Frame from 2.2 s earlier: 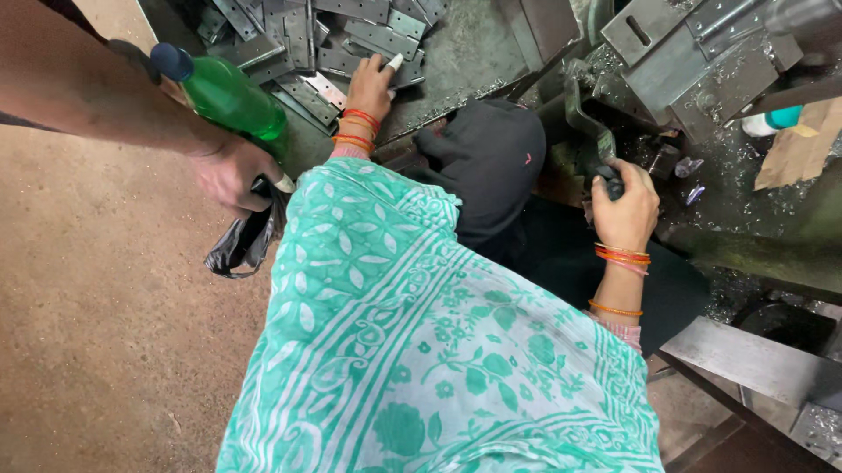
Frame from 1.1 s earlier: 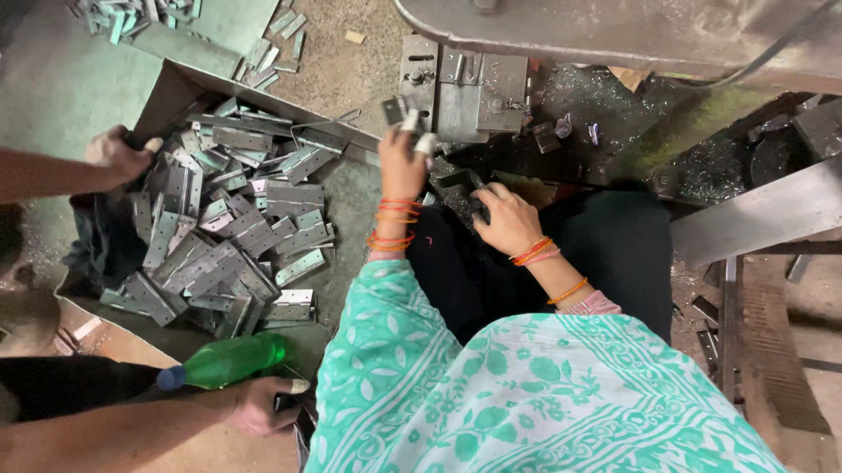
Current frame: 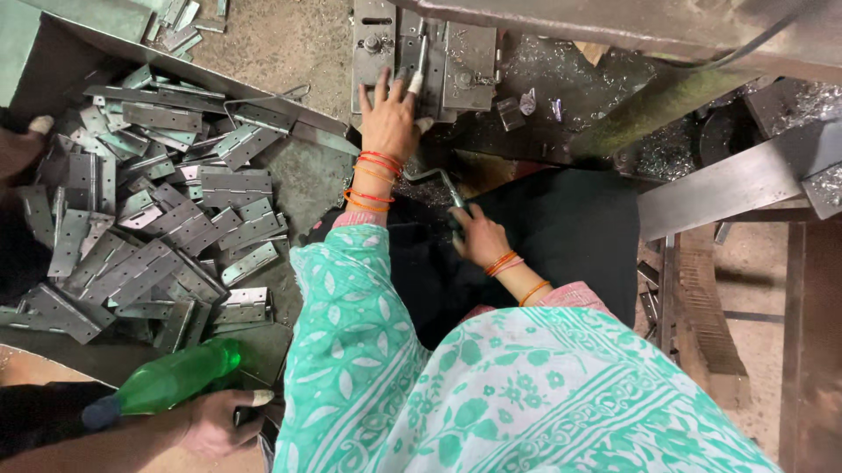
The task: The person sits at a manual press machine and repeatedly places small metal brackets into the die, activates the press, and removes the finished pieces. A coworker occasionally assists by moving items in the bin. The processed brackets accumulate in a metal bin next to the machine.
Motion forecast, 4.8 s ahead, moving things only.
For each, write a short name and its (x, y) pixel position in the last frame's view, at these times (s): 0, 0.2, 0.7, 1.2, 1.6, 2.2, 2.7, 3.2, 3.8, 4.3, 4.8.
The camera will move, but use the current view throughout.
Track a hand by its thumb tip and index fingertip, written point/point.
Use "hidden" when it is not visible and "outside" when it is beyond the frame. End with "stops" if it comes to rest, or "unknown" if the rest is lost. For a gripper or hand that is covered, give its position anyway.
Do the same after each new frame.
bent metal lever with black grip: (451, 192) (447, 176) (450, 190) (451, 191) (443, 167) (448, 180) (444, 173) (448, 184) (448, 184) (450, 190) (440, 166)
steel hinge with holes: (421, 55) (420, 64) (420, 58) (426, 44) (424, 37) (423, 34) (420, 97) (439, 127) (421, 84) (421, 80) (426, 73)
left hand: (423, 124)/(417, 80) (423, 111)/(412, 80) (422, 93)/(409, 74) (431, 75)/(420, 51) (429, 80)/(415, 56) (427, 70)/(415, 53) (415, 135)/(410, 114) (401, 121)/(398, 104) (423, 130)/(414, 92) (423, 128)/(418, 84) (421, 112)/(421, 83)
right hand: (455, 239)/(452, 209) (455, 224)/(453, 193) (455, 236)/(452, 208) (456, 233)/(453, 207) (457, 215)/(458, 187) (457, 227)/(457, 197) (449, 206)/(450, 181) (467, 157)/(479, 117) (445, 146)/(427, 115) (463, 242)/(453, 206) (459, 209)/(456, 177)

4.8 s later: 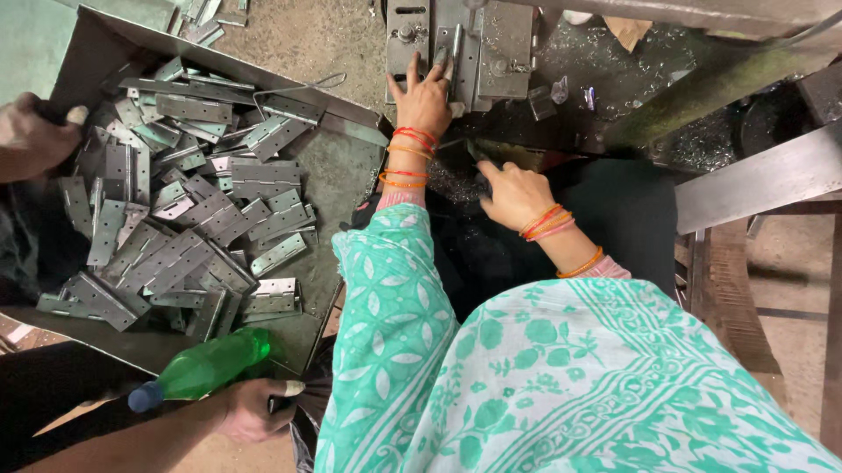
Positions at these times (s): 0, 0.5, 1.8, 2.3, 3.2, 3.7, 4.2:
bent metal lever with black grip: (475, 155) (480, 174) (480, 171) (483, 183) (482, 181) (452, 159) (452, 159)
steel hinge with holes: (457, 62) (455, 57) (456, 40) (458, 37) (456, 23) (453, 13) (453, 13)
steel hinge with holes: (278, 255) (278, 255) (278, 255) (278, 255) (278, 255) (278, 255) (306, 236)
left hand: (449, 103)/(449, 73) (446, 98)/(445, 75) (455, 84)/(444, 60) (458, 88)/(446, 60) (463, 77)/(445, 45) (316, 201)/(309, 190) (317, 232)/(305, 211)
right hand: (488, 201)/(484, 168) (489, 229)/(488, 192) (483, 217)/(484, 187) (483, 227)/(481, 202) (483, 225)/(483, 196) (490, 163)/(492, 139) (496, 158)/(497, 135)

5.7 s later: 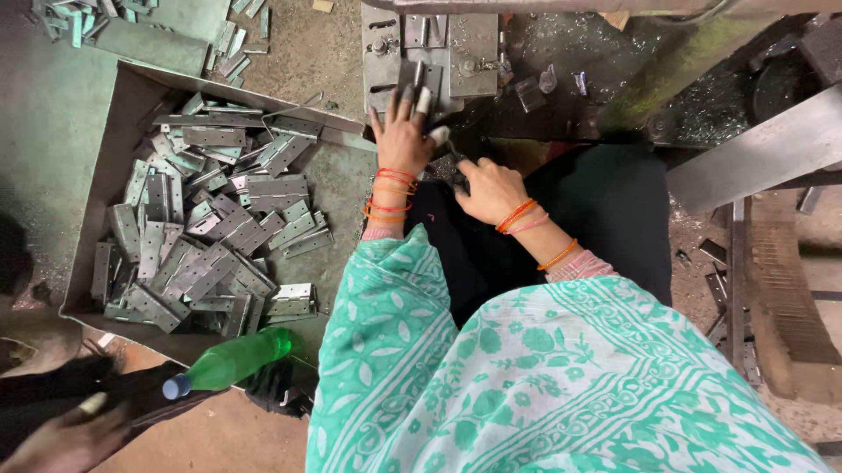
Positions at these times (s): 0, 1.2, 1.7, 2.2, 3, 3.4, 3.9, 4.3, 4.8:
bent metal lever with black grip: (454, 158) (475, 142) (487, 173) (483, 174) (481, 175) (474, 151) (471, 148) (479, 152) (479, 152)
steel hinge with holes: (421, 87) (444, 58) (447, 50) (448, 21) (442, 27) (435, 33) (441, 67) (460, 91) (440, 60)
left hand: (434, 126)/(413, 90) (448, 64)/(439, 54) (449, 69)/(440, 54) (455, 53)/(451, 44) (451, 38)/(442, 28) (457, 67)/(443, 55) (450, 102)/(444, 91) (438, 84)/(431, 74) (453, 88)/(441, 75)
right hand: (458, 189)/(464, 171) (495, 164)/(498, 140) (500, 216)/(494, 188) (495, 216)/(490, 187) (494, 221)/(487, 192) (489, 189)/(491, 162) (484, 178)/(491, 152) (508, 109)/(515, 78) (477, 122)/(458, 91)

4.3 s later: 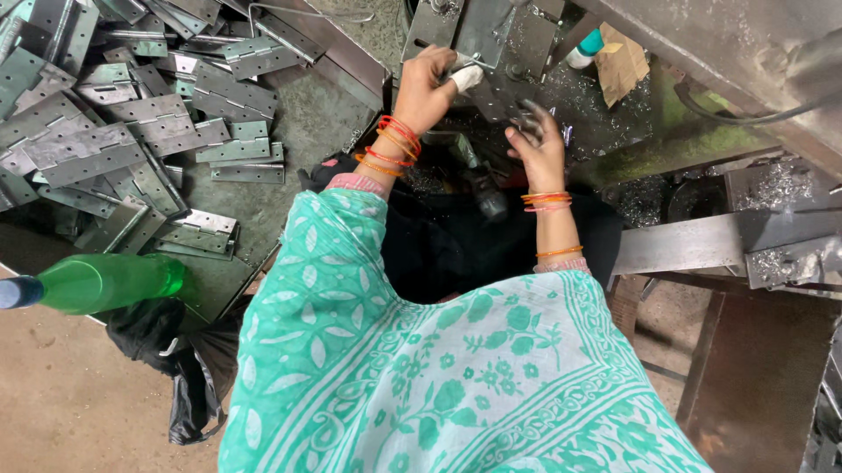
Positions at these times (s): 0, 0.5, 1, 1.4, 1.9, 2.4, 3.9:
bent metal lever with black grip: (470, 155) (470, 155) (465, 170) (463, 146) (464, 174) stops
steel hinge with holes: (491, 93) (477, 57) (478, 56) (479, 55) (483, 47) (488, 28) (498, 25)
left hand: (469, 77)/(466, 64) (463, 88)/(457, 70) (461, 97)/(462, 71) (454, 91)/(458, 73) (466, 91)/(464, 67) (470, 67)/(471, 45) (487, 50)/(484, 39)
right hand: (510, 131)/(524, 107) (475, 129)/(473, 92) (458, 215)/(465, 184) (464, 190)/(473, 162) (456, 219)/(465, 187) (456, 216)/(464, 184) (456, 214)/(458, 189)

